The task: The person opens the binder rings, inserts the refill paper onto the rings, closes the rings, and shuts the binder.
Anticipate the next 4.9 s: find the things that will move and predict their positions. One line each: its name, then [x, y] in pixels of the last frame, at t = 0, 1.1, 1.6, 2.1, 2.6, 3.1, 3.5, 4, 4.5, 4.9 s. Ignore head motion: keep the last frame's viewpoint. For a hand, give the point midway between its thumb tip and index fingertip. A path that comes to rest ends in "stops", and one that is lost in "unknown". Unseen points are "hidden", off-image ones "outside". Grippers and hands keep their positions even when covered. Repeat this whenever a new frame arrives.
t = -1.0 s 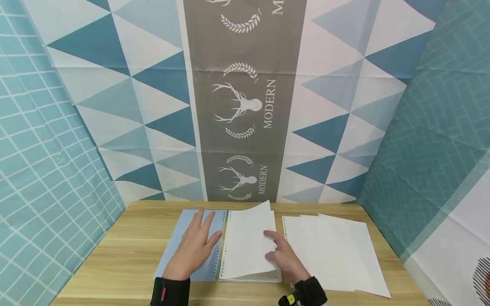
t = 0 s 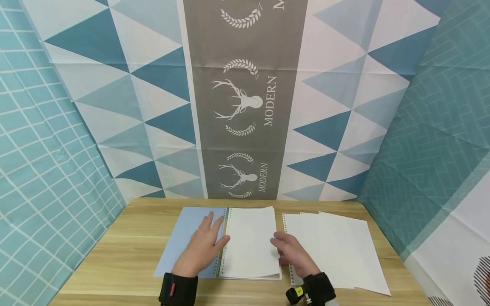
left hand: [221, 230] [252, 269] [252, 273] [253, 273] [256, 272] [265, 271] [298, 295] outside outside [310, 301]
right hand: [269, 239] [269, 241] [268, 242] [269, 242] [298, 234] [351, 251] [362, 263] [366, 265] [369, 266] [377, 262]

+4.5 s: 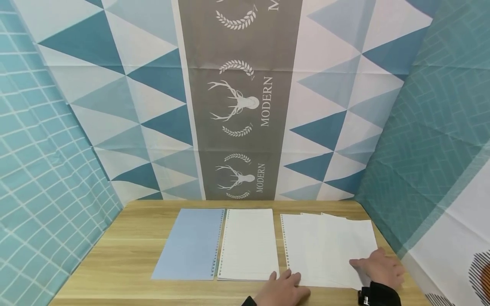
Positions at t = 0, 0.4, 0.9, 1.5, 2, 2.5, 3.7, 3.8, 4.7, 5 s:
white punched refill sheet: [350, 251] [346, 250] [346, 248] [346, 241] [344, 236] [338, 234] [325, 225] [323, 224] [308, 220] [305, 218]
left hand: outside [308, 301] [303, 301] [304, 287] [307, 277] [306, 268] [294, 254] [291, 251] [274, 239] [267, 236]
right hand: [366, 265] [375, 261] [376, 257] [371, 246] [370, 241] [364, 238] [350, 228] [348, 228] [331, 222] [328, 221]

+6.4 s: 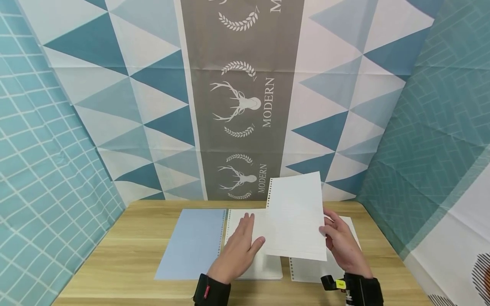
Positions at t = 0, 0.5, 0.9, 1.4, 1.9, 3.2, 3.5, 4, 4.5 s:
white punched refill sheet: [295, 216] [285, 217] [280, 217] [272, 221] [261, 226] [252, 234] stops
right hand: [318, 218] [308, 220] [302, 221] [292, 223] [281, 226] [269, 234] stops

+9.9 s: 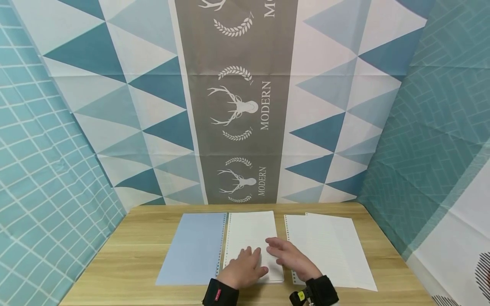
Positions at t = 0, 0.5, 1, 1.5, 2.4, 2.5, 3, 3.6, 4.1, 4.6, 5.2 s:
left hand: [260, 263] [259, 269] [255, 272] [255, 270] [255, 272] [254, 272] [254, 271] [254, 271] [256, 270] [297, 283] [309, 298]
right hand: [263, 246] [263, 246] [299, 239] [352, 259] [353, 262] [353, 261] [353, 262] [359, 261] [368, 257] [372, 256] [367, 255]

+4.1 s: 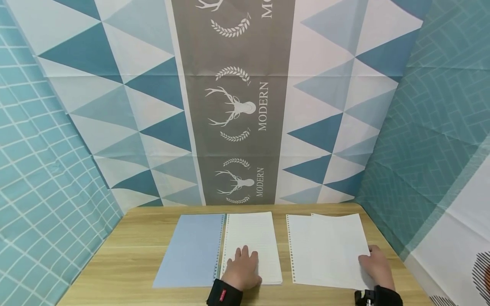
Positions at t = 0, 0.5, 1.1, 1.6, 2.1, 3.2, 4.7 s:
white punched refill sheet: [339, 249] [341, 249] [339, 249] [336, 242] [333, 229] [315, 222] [295, 220]
left hand: [254, 272] [295, 285] [308, 299] [308, 265] [299, 255] [283, 241] [261, 230]
right hand: [366, 257] [370, 256] [366, 256] [361, 248] [354, 235] [338, 225] [320, 222]

